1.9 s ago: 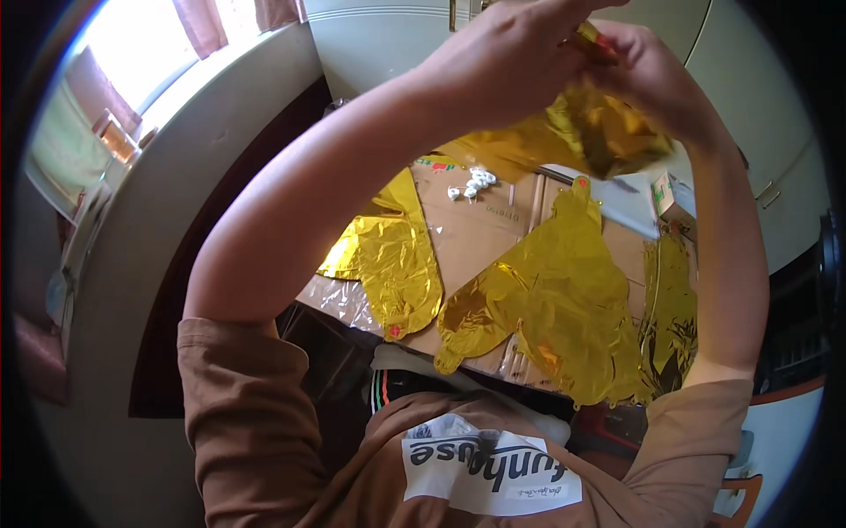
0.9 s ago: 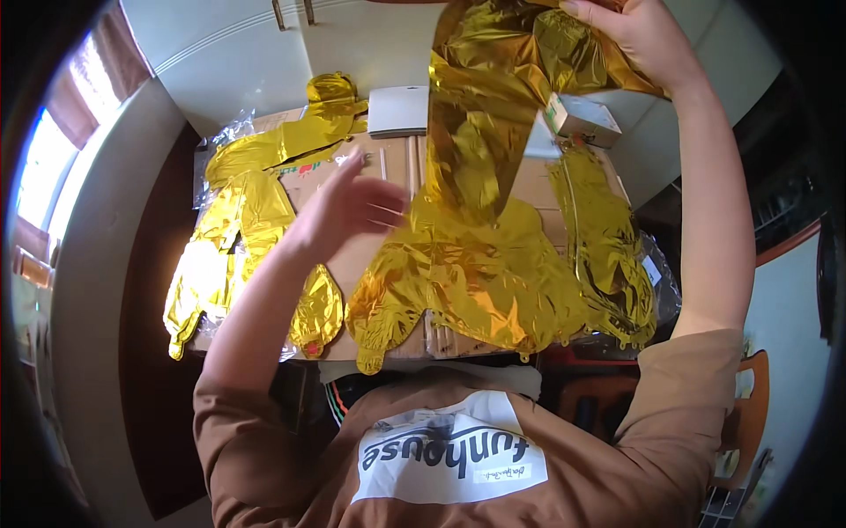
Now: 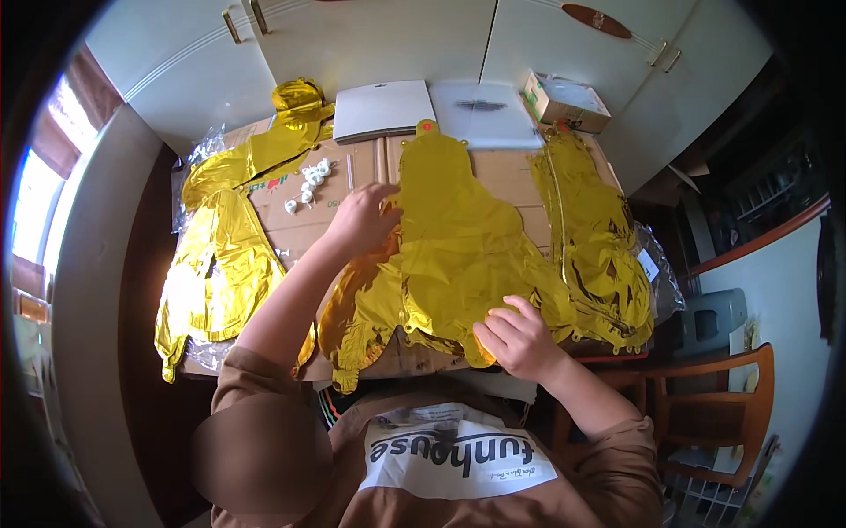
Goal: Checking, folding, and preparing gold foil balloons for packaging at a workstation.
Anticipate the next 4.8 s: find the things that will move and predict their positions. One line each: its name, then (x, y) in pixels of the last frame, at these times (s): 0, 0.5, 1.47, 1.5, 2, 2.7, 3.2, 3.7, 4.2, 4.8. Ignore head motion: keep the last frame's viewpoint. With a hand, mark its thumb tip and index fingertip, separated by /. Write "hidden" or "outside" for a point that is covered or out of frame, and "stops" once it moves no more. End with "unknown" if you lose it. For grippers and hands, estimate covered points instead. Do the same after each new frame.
gold foil letter balloon: (460, 251) (457, 254) (464, 275) (463, 276) (459, 271) (460, 271) (468, 271) (464, 268) (453, 272) (454, 271)
left hand: (399, 210)/(395, 187) (404, 246)/(404, 225) (417, 292)/(427, 264) (417, 291)/(426, 263) (418, 291)/(427, 261) (409, 262)/(415, 249) (429, 283)/(430, 262) (430, 287)/(437, 258) stops
right hand: (488, 336)/(482, 326) (484, 339)/(479, 329) (524, 369)/(513, 377) (524, 363)/(512, 371) (522, 326)/(517, 327) (531, 327)/(530, 331) (530, 332)/(528, 333) (531, 333)/(534, 351) (484, 353)/(490, 343) (493, 311)/(493, 285)

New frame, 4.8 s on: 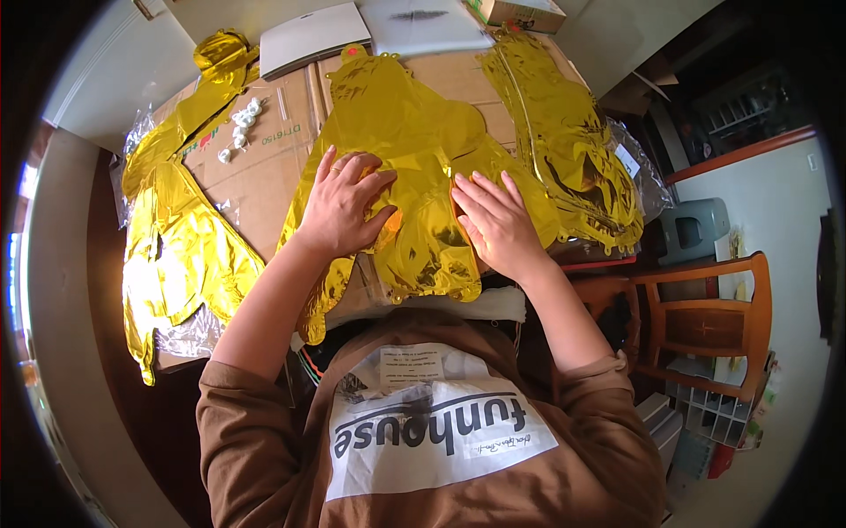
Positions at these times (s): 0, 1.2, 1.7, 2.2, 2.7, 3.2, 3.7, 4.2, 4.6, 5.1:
gold foil letter balloon: (410, 182) (410, 183) (413, 179) (413, 184) (412, 181) (411, 174) (410, 163) (402, 160) (398, 161) (398, 171)
left hand: (386, 208)/(390, 174) (383, 208)/(391, 173) (439, 218)/(455, 196) (436, 207)/(453, 185) (433, 207)/(451, 184) (434, 206)/(450, 187) (436, 209)/(451, 187) (437, 211)/(451, 186) (434, 208)/(449, 184) (413, 131)/(425, 115)
right hand: (462, 221)/(457, 191) (460, 243)/(458, 215) (460, 244)/(458, 218) (474, 267)/(464, 245) (471, 248)/(467, 221) (492, 187)/(492, 177) (456, 119)/(465, 110) (449, 142)/(435, 123) (436, 153)/(426, 130) (435, 157)/(422, 133)

